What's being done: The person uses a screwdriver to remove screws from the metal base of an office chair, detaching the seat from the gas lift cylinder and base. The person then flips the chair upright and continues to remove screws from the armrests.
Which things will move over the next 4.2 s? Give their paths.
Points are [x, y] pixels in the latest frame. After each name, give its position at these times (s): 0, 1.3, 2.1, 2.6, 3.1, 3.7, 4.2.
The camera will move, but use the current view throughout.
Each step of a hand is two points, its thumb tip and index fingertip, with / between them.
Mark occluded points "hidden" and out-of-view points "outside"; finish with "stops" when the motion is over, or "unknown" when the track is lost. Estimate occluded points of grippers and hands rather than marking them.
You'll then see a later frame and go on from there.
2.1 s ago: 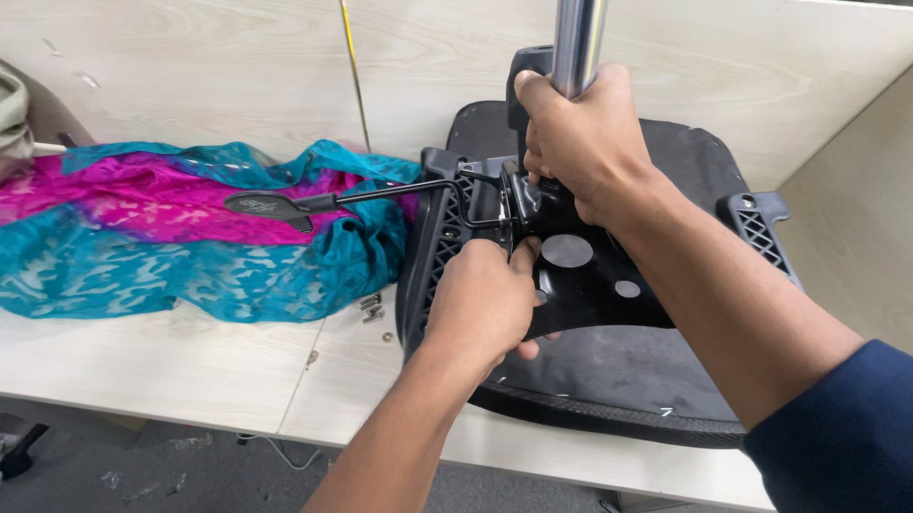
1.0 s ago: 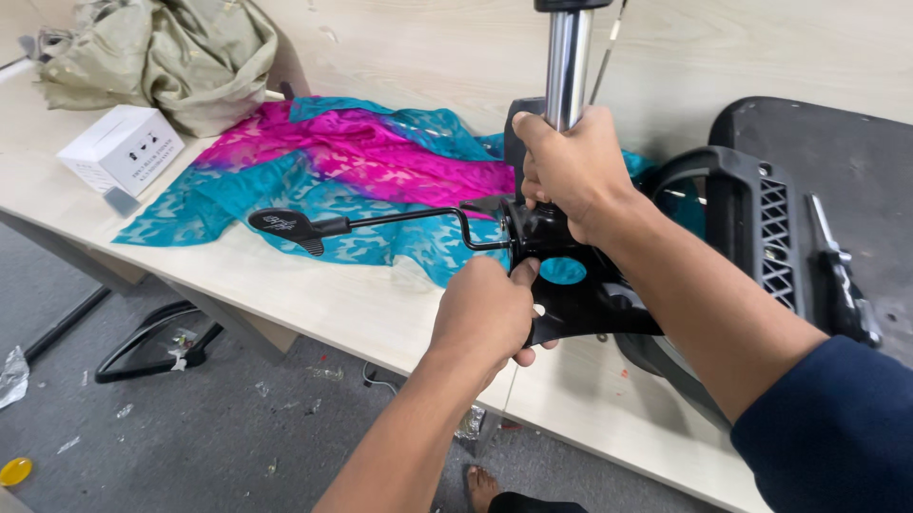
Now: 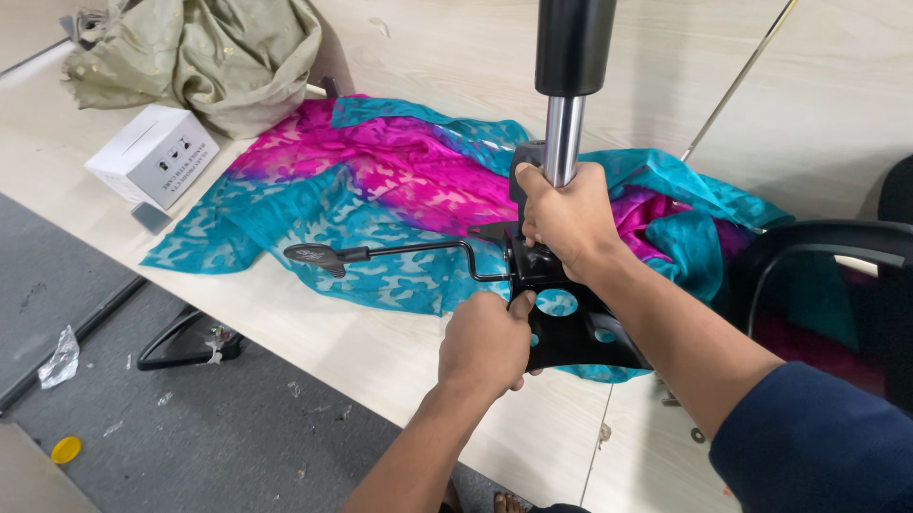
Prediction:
office chair base with gas lift and metal plate: [553, 221] [552, 210] [496, 207] [468, 208] [451, 209] stops
left hand: [534, 293]/[527, 348] [522, 281]/[498, 326] [481, 271]/[464, 308] [452, 276]/[438, 313] [433, 274]/[423, 310] [426, 294]/[419, 296] [421, 320]/[392, 298]
right hand: [517, 169]/[533, 199] [529, 175]/[532, 207] [459, 90]/[533, 70] [435, 109]/[484, 88] [428, 118]/[481, 101] [427, 121]/[479, 107] [422, 131]/[474, 115]

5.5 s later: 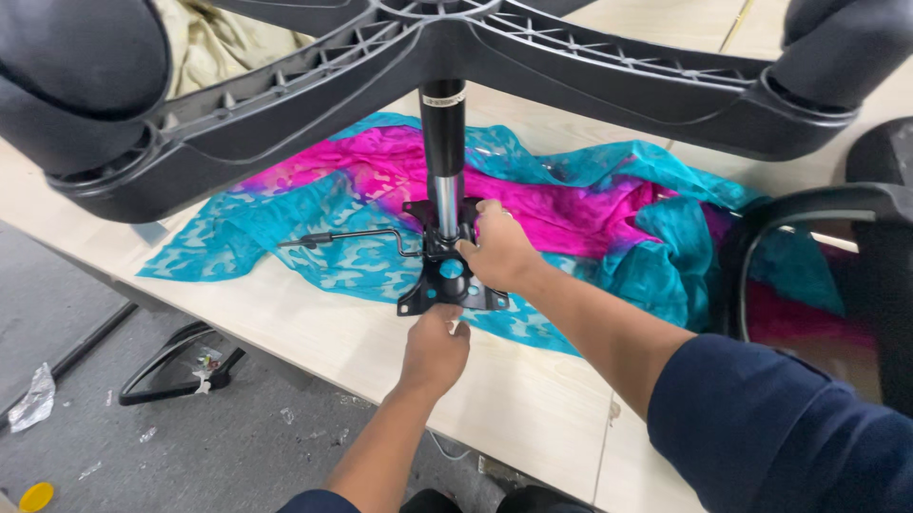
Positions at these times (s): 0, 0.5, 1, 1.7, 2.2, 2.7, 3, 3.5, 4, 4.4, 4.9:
small loose bolt: [454, 325] [504, 309] [573, 360] [841, 398] [884, 376] outside hidden hidden hidden hidden hidden
left hand: [463, 323]/[455, 310] [499, 311]/[504, 306] [560, 349]/[572, 351] [809, 382]/[816, 385] [864, 364]/[869, 373] outside outside outside outside outside/[894, 396] outside
right hand: [460, 241]/[483, 202] [516, 313]/[510, 300] [602, 375]/[585, 362] [908, 418]/[887, 405] outside outside outside outside outside outside outside

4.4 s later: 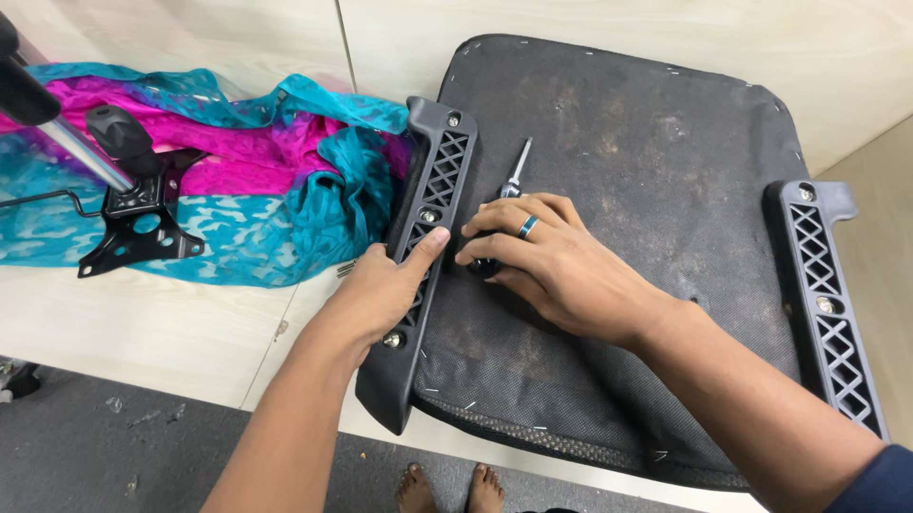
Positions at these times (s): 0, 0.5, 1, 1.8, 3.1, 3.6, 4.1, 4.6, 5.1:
black-handled screwdriver: [506, 200] [491, 115] [491, 80] [501, 54] [437, 6] [424, 15] [443, 19] [451, 35] [421, 35]
silver armrest screw: [454, 121] [454, 121] [454, 121] [454, 121] [454, 121] [454, 121] [441, 137] [439, 148] [435, 146]
left hand: [443, 233]/[391, 259] [447, 205]/[414, 237] [454, 173]/[407, 218] [451, 158]/[407, 207] [449, 157]/[400, 196] [461, 144]/[407, 183] [460, 145]/[423, 179] [458, 148]/[459, 187] [458, 145]/[461, 180]
right hand: [493, 286]/[462, 258] [476, 124]/[455, 43] [475, 82]/outside [494, 39]/outside outside outside outside outside outside

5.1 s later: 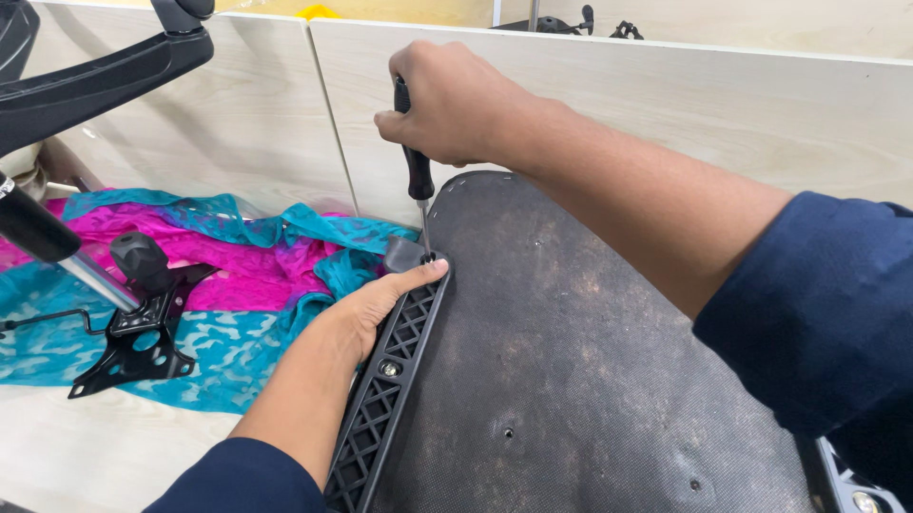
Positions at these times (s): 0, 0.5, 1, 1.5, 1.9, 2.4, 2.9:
black-handled screwdriver: [418, 168] [404, 173] [408, 169] [429, 160] [432, 162] [442, 161] [445, 164]
right hand: [382, 118]/[419, 113] [362, 149]/[394, 133] [366, 119]/[396, 119] [387, 106]/[452, 130] [403, 135]/[431, 131] [406, 113]/[443, 115] [407, 113]/[444, 99]

